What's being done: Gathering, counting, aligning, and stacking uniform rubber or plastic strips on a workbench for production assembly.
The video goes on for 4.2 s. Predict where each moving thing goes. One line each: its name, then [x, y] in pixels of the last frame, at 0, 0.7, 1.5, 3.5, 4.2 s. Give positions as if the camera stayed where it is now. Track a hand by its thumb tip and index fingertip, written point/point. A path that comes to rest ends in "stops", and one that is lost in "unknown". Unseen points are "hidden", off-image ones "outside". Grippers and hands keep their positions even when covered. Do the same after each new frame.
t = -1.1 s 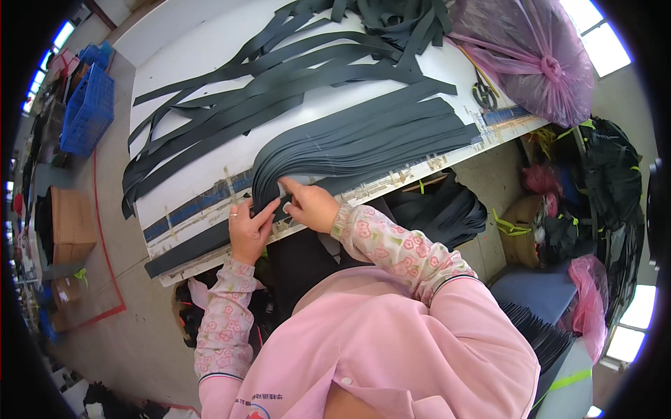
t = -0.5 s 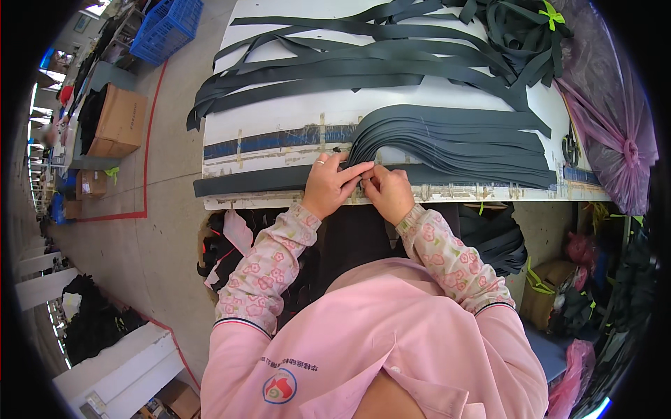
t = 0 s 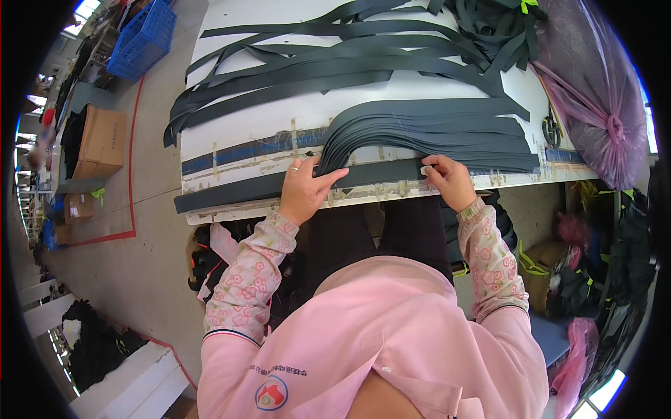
bundle of dark green strips: [419, 132] [425, 133] [424, 133] [425, 132] [434, 130]
small white chalk piece: [425, 170] hidden hidden hidden [401, 189]
right hand: [426, 169]/[424, 165] [434, 173]/[433, 168] [371, 209]/[360, 189] [435, 175]/[434, 170] [407, 190]/[403, 183]

